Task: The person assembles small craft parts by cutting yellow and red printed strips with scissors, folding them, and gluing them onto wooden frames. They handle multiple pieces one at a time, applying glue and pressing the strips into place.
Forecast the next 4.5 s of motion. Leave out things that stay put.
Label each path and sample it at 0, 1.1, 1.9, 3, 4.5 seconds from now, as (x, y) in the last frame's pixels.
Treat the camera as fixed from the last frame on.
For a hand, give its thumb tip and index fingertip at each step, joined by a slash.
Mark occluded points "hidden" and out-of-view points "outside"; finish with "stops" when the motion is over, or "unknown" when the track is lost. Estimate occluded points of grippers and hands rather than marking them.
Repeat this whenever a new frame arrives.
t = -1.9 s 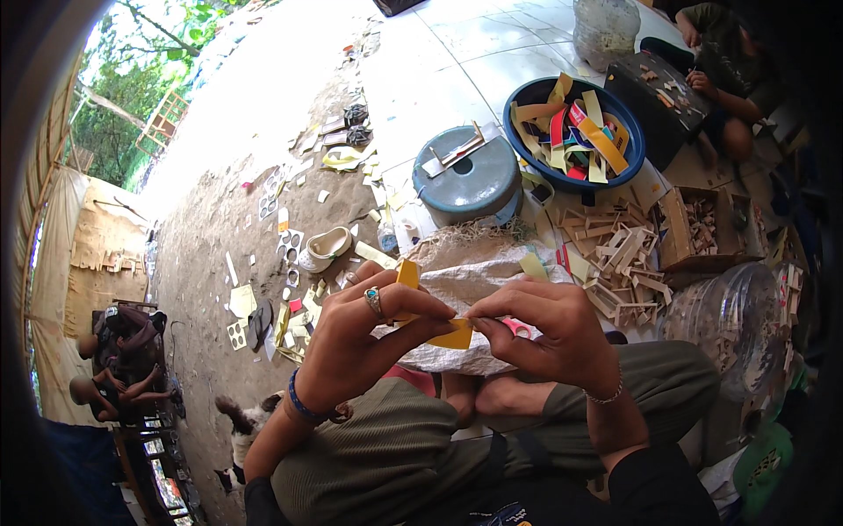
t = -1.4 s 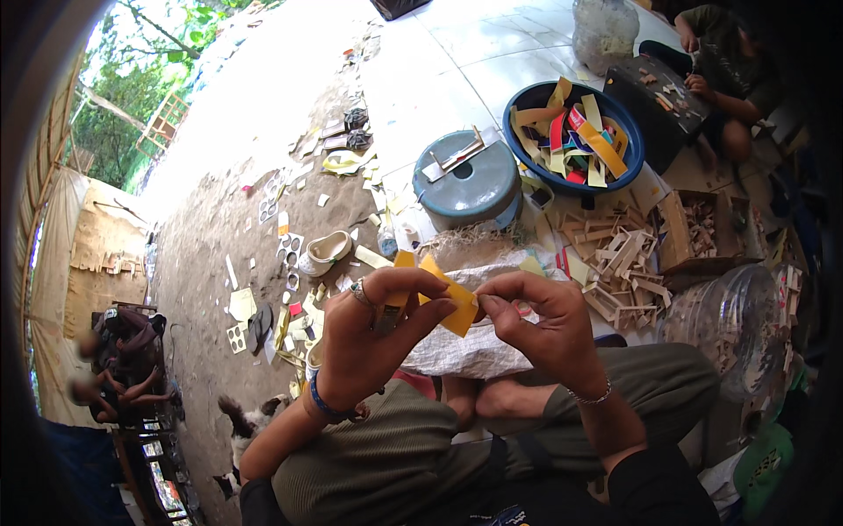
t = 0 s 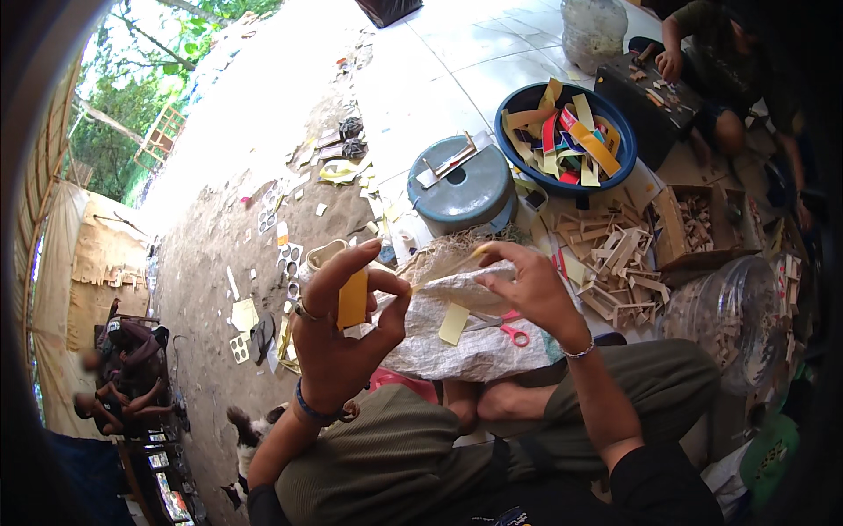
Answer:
yellow U-shaped wooden frame with black lettering: (352, 297) (422, 311) (449, 331) (425, 291) (450, 321)
yellow rectangular sticker: (448, 266) (507, 191) (440, 237) (499, 295) (481, 286)
left hand: (403, 306)/(366, 235) (431, 338)/(415, 244) (463, 360)/(469, 294) (460, 338)/(458, 295) (471, 352)/(467, 318)
right hand: (488, 269)/(480, 257) (533, 241)/(519, 213) (491, 309)/(459, 252) (503, 290)/(509, 279) (492, 308)/(497, 276)

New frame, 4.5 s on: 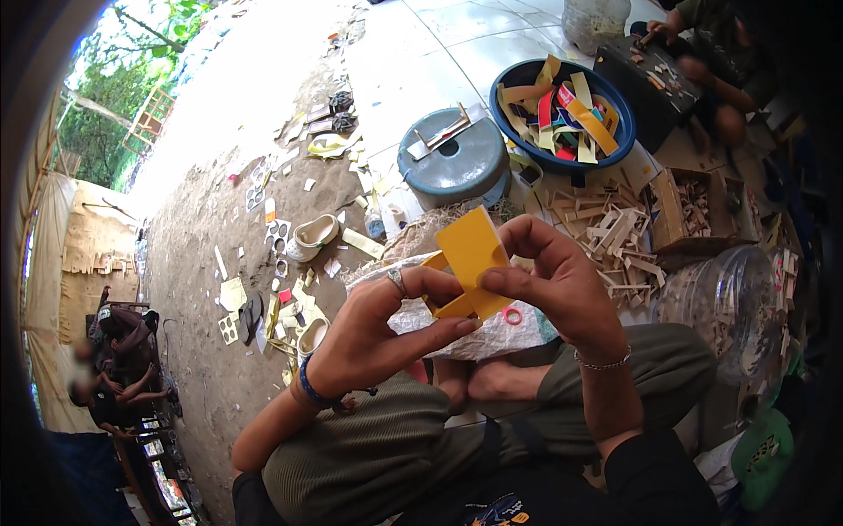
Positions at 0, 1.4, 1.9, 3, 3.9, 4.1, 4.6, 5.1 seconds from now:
yellow U-shaped wooden frame with black lettering: (441, 296) (440, 281) (442, 276) (476, 339) (443, 342) (440, 339) (424, 317) (442, 305)
yellow rectangular sticker: (476, 259) (463, 243) (456, 234) (473, 268) (479, 249) (480, 250) (481, 266) (500, 287)
left hand: (464, 330)/(460, 293) (459, 308)/(458, 274) (448, 300)/(430, 257) (452, 301)/(449, 268) (432, 278)/(437, 261) (430, 274)/(437, 257) (432, 271)/(434, 255) (438, 279)/(450, 269)
right hand: (487, 282)/(493, 249) (475, 293)/(495, 208) (475, 295)/(487, 204) (480, 290)/(479, 244) (479, 262)/(473, 249) (479, 269)/(477, 254) (502, 320)/(492, 214) (500, 293)/(480, 279)

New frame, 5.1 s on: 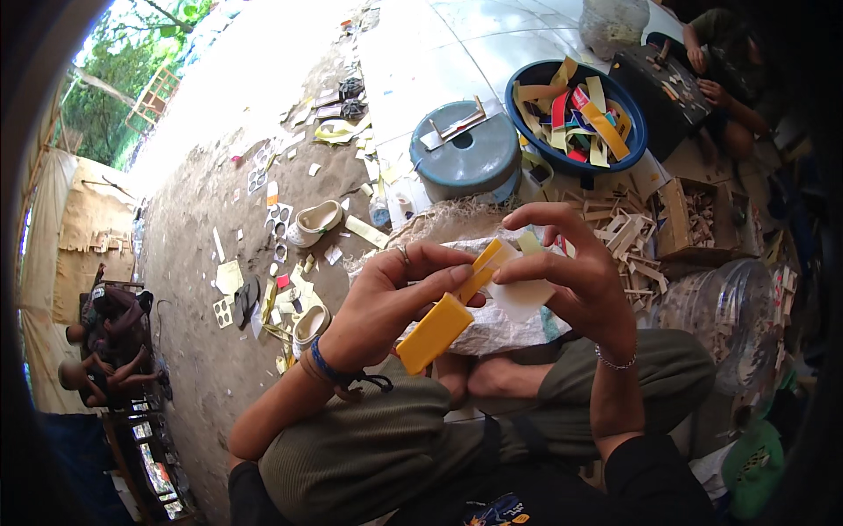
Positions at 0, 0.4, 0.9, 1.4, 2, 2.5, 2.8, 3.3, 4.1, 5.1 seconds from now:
yellow U-shaped wooden frame with black lettering: (458, 297) (453, 335) (461, 330) (462, 290) (457, 344) (454, 351) (453, 363) (462, 299) (438, 260) (440, 275)
yellow rectangular sticker: (518, 281) (501, 304) (501, 265) (505, 250) (511, 252) (503, 256) (503, 271) (507, 269) (469, 281) (468, 294)
left hand: (456, 270)/(466, 261) (470, 293)/(476, 290) (457, 278)/(477, 260) (472, 282)/(468, 250) (463, 288)/(470, 261) (460, 302)/(487, 285) (456, 323)/(492, 310) (457, 311)/(460, 255) (459, 305)/(453, 263) (454, 322)/(455, 277)
right hand: (517, 288)/(500, 272) (508, 307)/(499, 293) (503, 271)/(500, 256) (507, 257)/(507, 241) (505, 262)/(503, 247) (501, 270)/(488, 259) (499, 284)/(488, 269) (509, 274)/(502, 228) (492, 289)/(484, 257) (489, 300)/(479, 273)

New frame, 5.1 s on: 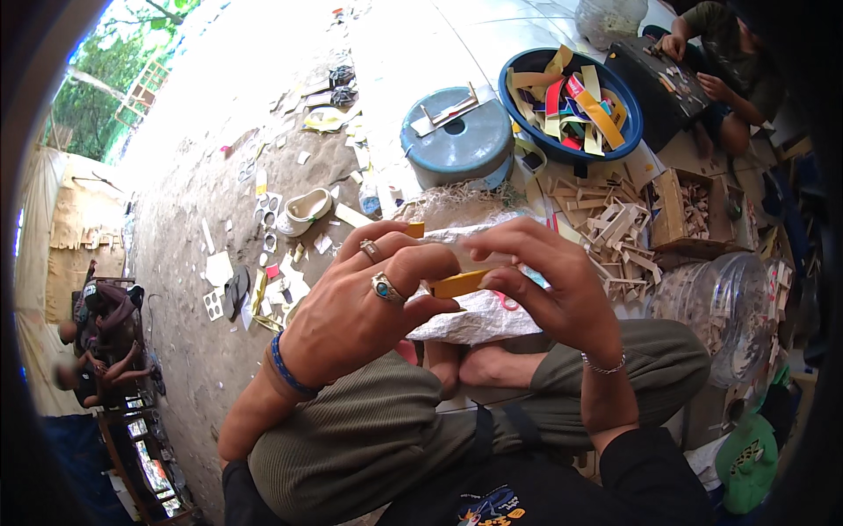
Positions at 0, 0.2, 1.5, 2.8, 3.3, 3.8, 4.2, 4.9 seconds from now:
yellow U-shaped wooden frame with black lettering: (432, 263) (425, 287) (423, 278) (409, 196) (382, 179) (425, 186) (431, 186) (410, 175)
yellow rectangular sticker: (461, 283) (458, 291) (453, 301) (470, 265) (425, 227) (411, 219) (409, 203) (430, 224)
pink-handled scissors: (503, 299) (503, 299) (503, 299) (503, 299) (503, 299) (503, 289) (561, 230) (497, 267)
left hand: (446, 311)/(447, 264) (446, 317)/(434, 264) (443, 326)/(450, 284) (455, 276)/(450, 268) (439, 241)/(436, 209) (404, 220)/(403, 196) (406, 219)/(391, 167) (411, 259)/(404, 205)
right hand: (483, 289)/(472, 261) (478, 307)/(464, 267) (466, 312)/(467, 292) (471, 273)/(486, 258) (497, 256)/(503, 248) (519, 294)/(523, 280) (578, 247)/(575, 236) (506, 314)/(530, 255)

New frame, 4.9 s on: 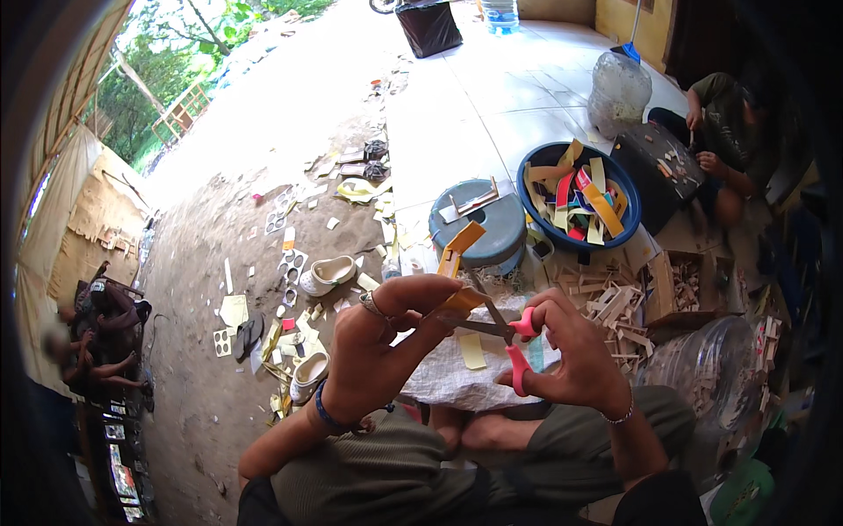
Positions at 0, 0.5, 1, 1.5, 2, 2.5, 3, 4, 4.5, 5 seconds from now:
yellow U-shaped wooden frame with black lettering: (452, 263) (467, 280) (460, 285) (452, 289) (460, 293) (471, 286) (454, 285) (457, 303) (507, 307) (521, 321)
yellow rectangular sticker: (462, 301) (489, 314) (493, 314) (484, 318) (485, 324) (473, 323) (410, 290) hidden hidden hidden
pink-handled scissors: (510, 334) (508, 339) (509, 346) (513, 351) (512, 351) (541, 308) (514, 350) (504, 374) stops
left hand: (445, 326)/(445, 285) (467, 333)/(466, 299) (458, 342)/(458, 313) (465, 336)/(456, 316) (464, 344)/(456, 306) (463, 339)/(469, 306) (401, 287)/(400, 257) (399, 271)/(411, 252) (447, 304)/(435, 265) (452, 324)/(447, 284)
right hand: (512, 375)/(534, 329) (501, 390)/(525, 343) (502, 396)/(528, 353) (520, 385)/(541, 358) (515, 389)/(538, 358) (529, 345)/(546, 318) (524, 366)/(540, 352) (467, 323)/(472, 281) (516, 324)/(496, 310) (515, 343)/(510, 321)

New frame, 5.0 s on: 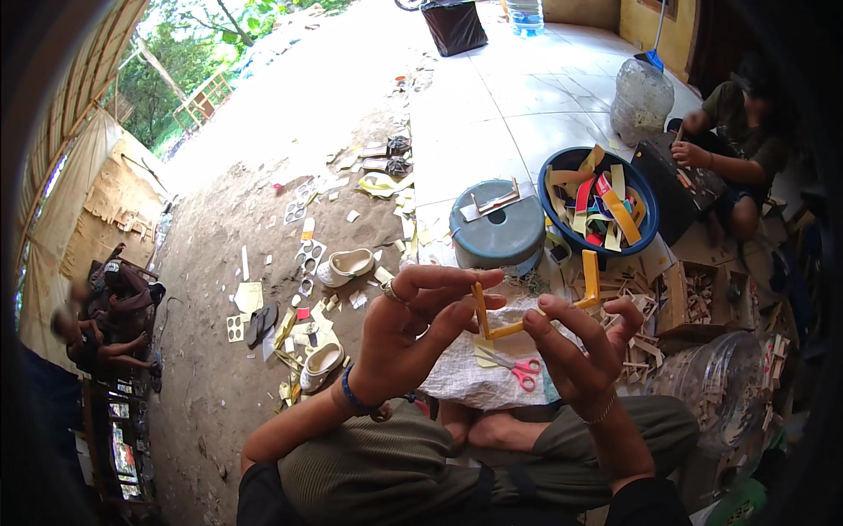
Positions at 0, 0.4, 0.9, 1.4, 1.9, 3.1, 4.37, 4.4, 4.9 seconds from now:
yellow U-shaped wooden frame with black lettering: (537, 320) (515, 324) (522, 321) (535, 321) (539, 321) (518, 329) (512, 342) (514, 344) (508, 365)
left hand: (470, 319)/(468, 279) (460, 306)/(464, 265) (466, 319)/(464, 265) (475, 320)/(472, 275) (479, 332)/(477, 286) (476, 333)/(483, 297) (485, 339)/(496, 301) (485, 340)/(497, 301) (476, 332)/(497, 310)
right hand: (530, 341)/(527, 319) (523, 338)/(525, 314) (527, 336)/(523, 313) (516, 356)/(511, 335) (504, 365)/(518, 340) (502, 364)/(502, 331) (508, 352)/(518, 314) (508, 351)/(519, 312) (505, 356)/(505, 314)

